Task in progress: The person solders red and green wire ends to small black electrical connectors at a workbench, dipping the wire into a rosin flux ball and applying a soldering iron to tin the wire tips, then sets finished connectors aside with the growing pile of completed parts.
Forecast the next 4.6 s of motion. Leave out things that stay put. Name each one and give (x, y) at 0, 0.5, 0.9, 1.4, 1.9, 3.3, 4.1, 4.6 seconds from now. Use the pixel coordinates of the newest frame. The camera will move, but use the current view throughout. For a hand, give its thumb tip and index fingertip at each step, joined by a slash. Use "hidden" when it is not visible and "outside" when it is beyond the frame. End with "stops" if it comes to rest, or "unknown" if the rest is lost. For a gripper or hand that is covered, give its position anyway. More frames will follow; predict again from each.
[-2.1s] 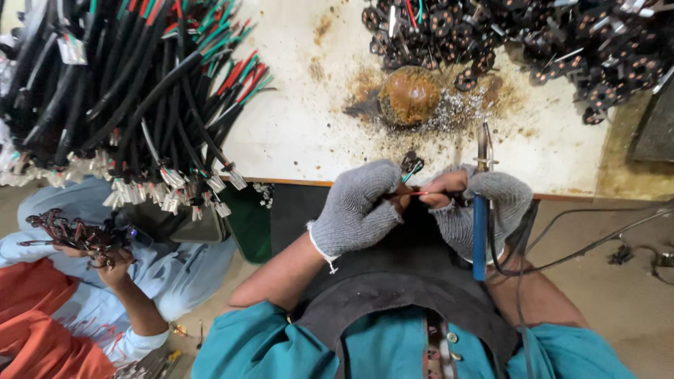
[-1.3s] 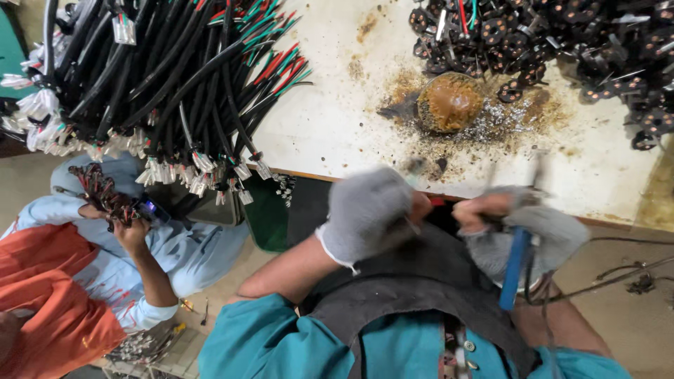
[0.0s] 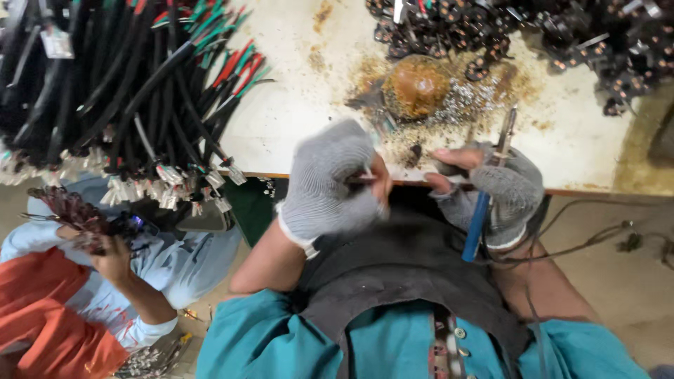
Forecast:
blue-handled soldering iron: (488, 187) (477, 193) (463, 180) (459, 180) (473, 219) (460, 219) (473, 225) (464, 226)
black cable with red and green wires: (358, 179) (407, 198) (400, 169) (402, 169) (400, 167) (402, 158) stops
small round black connector: (383, 124) (427, 178) (415, 160) (414, 155) stops
left hand: (382, 184)/(376, 181) (403, 228)/(393, 211) (401, 182)/(393, 163) (402, 174)/(398, 159) (408, 168)/(400, 158) stops
right hand: (426, 172)/(443, 155) (431, 181)/(433, 169) (422, 170)/(429, 156) (424, 168)/(428, 162) (436, 226)/(447, 187) (438, 219)/(441, 203) (443, 218)/(445, 205) (441, 222)/(437, 207)

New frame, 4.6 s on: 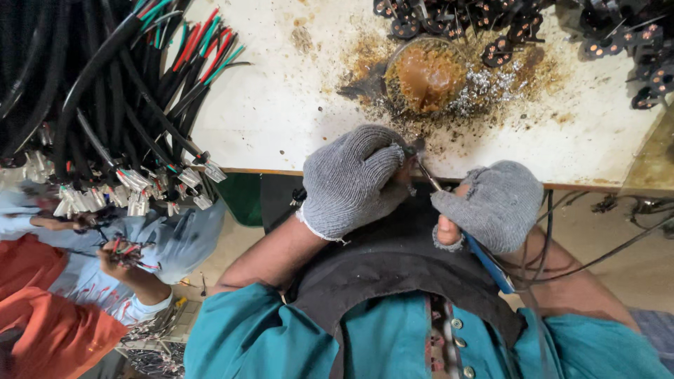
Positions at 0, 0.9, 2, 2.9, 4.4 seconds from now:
blue-handled soldering iron: (461, 223) (462, 222) (466, 229) (502, 190) (560, 118)
small round black connector: (497, 52) (497, 52) (497, 52) (497, 52) (482, 95)
right hand: (437, 217)/(434, 203) (441, 220)/(438, 205) (440, 218)/(444, 205) (458, 163)/(470, 158) (502, 78)/(505, 88)

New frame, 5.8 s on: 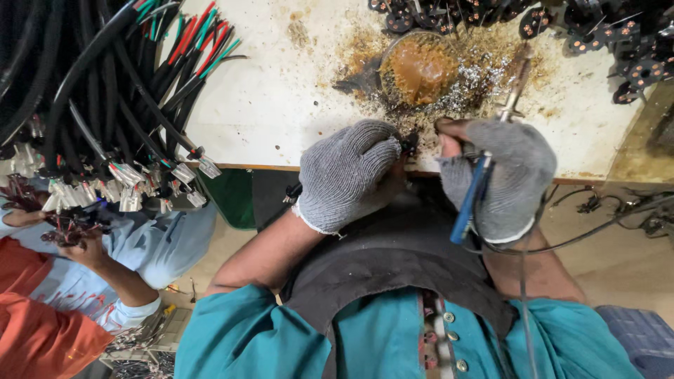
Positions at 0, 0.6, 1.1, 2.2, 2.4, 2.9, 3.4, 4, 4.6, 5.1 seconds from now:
blue-handled soldering iron: (490, 153) (464, 215) (468, 215) (472, 165) (468, 187) (464, 171) (489, 169) (501, 168) (492, 158) (491, 156)
black cable with red and green wires: (397, 154) (396, 152) (396, 152) (396, 156) (397, 155) (394, 143) (396, 145) (396, 147) (339, 196) hidden
small round black connector: (409, 143) (408, 142) (409, 142) (411, 144) (410, 143) (406, 135) (408, 137) (410, 138) (396, 149) hidden
small round black connector: (442, 126) (445, 128) (445, 128) (445, 128) (445, 128) (445, 128) (448, 128) (440, 146) (445, 133) (448, 138)
left hand: (397, 162)/(396, 153) (400, 160)/(397, 149) (400, 163)/(400, 147) (400, 168)/(398, 147) (401, 164)/(397, 146) (397, 146)/(390, 138) (402, 149)/(390, 147) (402, 149)/(392, 140) (334, 202)/(331, 190) (465, 156)/(487, 99)
right hand: (441, 133)/(462, 130) (431, 207)/(436, 193) (434, 208)/(443, 193) (429, 149)/(429, 149) (430, 169)/(428, 162) (426, 167)/(426, 157) (443, 141)/(461, 155) (447, 143)/(451, 142) (454, 145)/(477, 144) (457, 142)/(483, 137)

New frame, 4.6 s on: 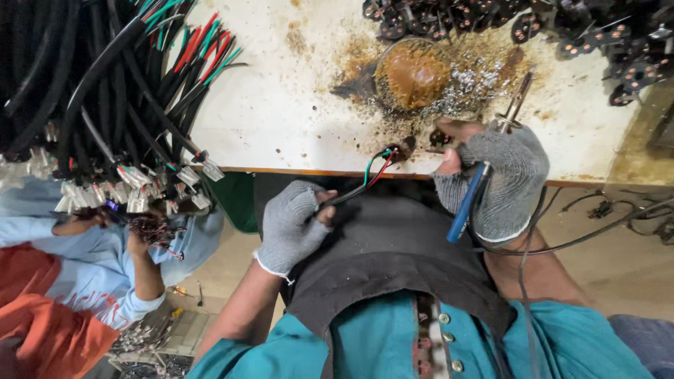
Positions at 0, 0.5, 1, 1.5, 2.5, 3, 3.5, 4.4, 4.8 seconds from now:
blue-handled soldering iron: (488, 161) (485, 159) (480, 151) (475, 155) (501, 199) (506, 198) (497, 183) (497, 178) (490, 180)
small round black connector: (440, 137) (443, 144) (425, 141) (424, 142) stops
black cable with red and green wires: hidden hidden (120, 40) (239, 107) (408, 202) (386, 197) (396, 184) stops
left hand: (335, 205)/(331, 193) (454, 159)/(473, 103) (144, 107)/(114, 77) outside (407, 215)/(407, 196) (404, 212)/(412, 178) (404, 193)/(399, 184) stops
right hand: (450, 149)/(472, 147) (452, 145)/(477, 140) (418, 153)/(447, 148) (417, 147)/(452, 134) (431, 205)/(448, 193) (431, 199)/(447, 190) (426, 186)/(444, 183) (424, 188)/(445, 173) (430, 197)/(485, 162)

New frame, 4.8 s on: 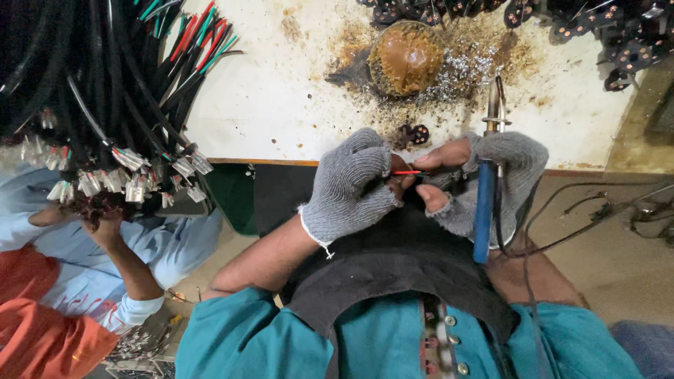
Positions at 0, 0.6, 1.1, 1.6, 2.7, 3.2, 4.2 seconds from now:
blue-handled soldering iron: (488, 168) (503, 146) (469, 161) (457, 162) (462, 211) (455, 209) (462, 212)
black cable with red and green wires: (391, 175) (326, 103) (336, 93) (347, 143) (394, 156) stops
left hand: (402, 186)/(390, 175) (366, 101)/(345, 102) (371, 80)/(344, 78) (380, 136)/(363, 127) (397, 167)/(391, 150) (398, 167)/(397, 145) (400, 167)/(399, 143)
right hand: (428, 188)/(482, 150) (441, 127)/(462, 128) (426, 148)/(435, 151) (406, 156)/(426, 158) (438, 205)/(436, 187) (431, 203)/(440, 209) (438, 205)/(439, 188)

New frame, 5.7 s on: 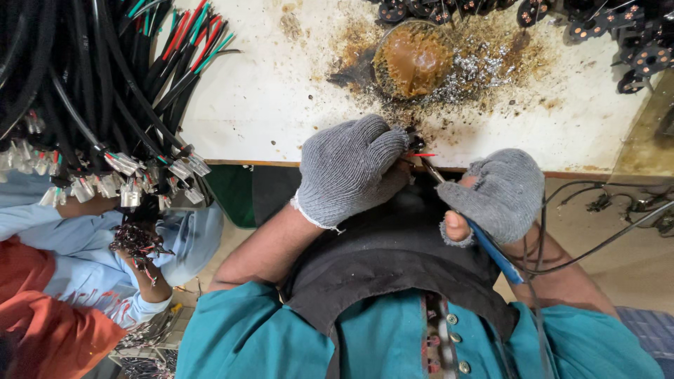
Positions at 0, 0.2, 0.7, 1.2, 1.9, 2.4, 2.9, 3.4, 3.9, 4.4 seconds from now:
blue-handled soldering iron: (467, 216) (474, 217) (464, 217) (465, 217) (465, 218) (463, 217) (464, 216) (468, 215) (524, 173) (492, 156)
right hand: (435, 213)/(439, 195) (447, 212)/(450, 192) (432, 214)/(438, 192) (436, 209)/(438, 190) (433, 211)/(440, 192) (434, 209)/(441, 194) (433, 213)/(440, 197) (439, 209)/(448, 194) (501, 185)/(467, 162) (441, 156)/(446, 146)

